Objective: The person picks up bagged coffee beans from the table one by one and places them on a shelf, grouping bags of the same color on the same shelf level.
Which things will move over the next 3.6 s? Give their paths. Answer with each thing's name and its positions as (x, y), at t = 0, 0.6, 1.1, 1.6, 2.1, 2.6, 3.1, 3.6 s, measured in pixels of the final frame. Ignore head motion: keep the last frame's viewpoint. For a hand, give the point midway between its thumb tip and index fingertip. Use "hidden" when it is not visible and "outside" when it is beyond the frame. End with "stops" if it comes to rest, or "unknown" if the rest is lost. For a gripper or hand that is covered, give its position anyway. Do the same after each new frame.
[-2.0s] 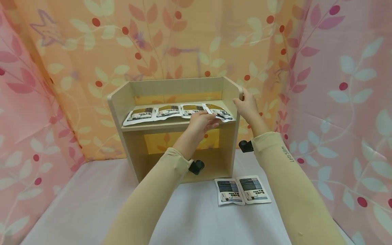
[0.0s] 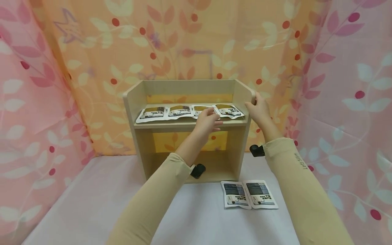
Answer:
left hand: (216, 112) (172, 130) (132, 143) (132, 142) (136, 142) (138, 140) (140, 141) (140, 145)
right hand: (248, 96) (249, 104) (260, 128) (265, 150) (270, 160) (275, 170) (276, 176) (277, 181)

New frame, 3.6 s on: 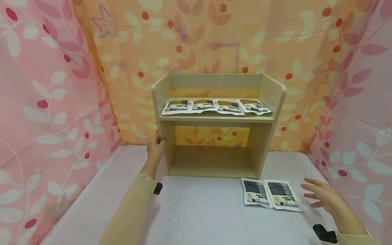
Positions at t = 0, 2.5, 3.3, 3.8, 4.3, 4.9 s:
white coffee bag with dark blue label: (283, 195) hidden (269, 184) (261, 181) (254, 176) (248, 173)

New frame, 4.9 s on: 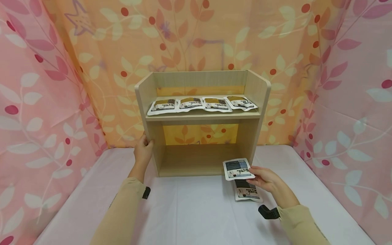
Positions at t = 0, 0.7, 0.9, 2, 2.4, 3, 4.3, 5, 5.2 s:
white coffee bag with dark blue label: (238, 169) (232, 166) (231, 166) (229, 165) (229, 165) (227, 161) stops
right hand: (249, 169) (242, 166) (240, 166) (239, 168) (242, 170) (241, 167) (254, 170) (263, 176) (265, 178)

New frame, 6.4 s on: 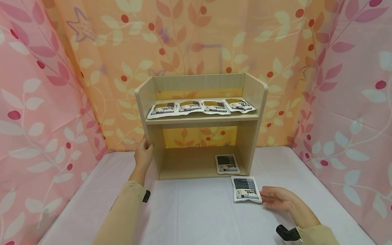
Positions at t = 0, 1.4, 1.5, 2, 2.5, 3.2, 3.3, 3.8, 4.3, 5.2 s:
white coffee bag with dark blue label: (246, 189) (244, 186) (244, 186) (244, 184) (241, 180) (229, 175) (228, 175) (222, 173) (218, 171) (209, 169)
right hand: (262, 190) (255, 188) (255, 188) (256, 185) (253, 181) (240, 175) (238, 175) (233, 173) (227, 172) (218, 169)

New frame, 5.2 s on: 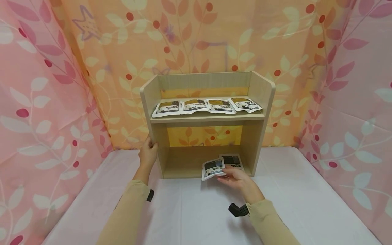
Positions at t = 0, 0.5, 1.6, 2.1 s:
white coffee bag with dark blue label: (213, 169) (211, 168) (204, 164) (205, 164)

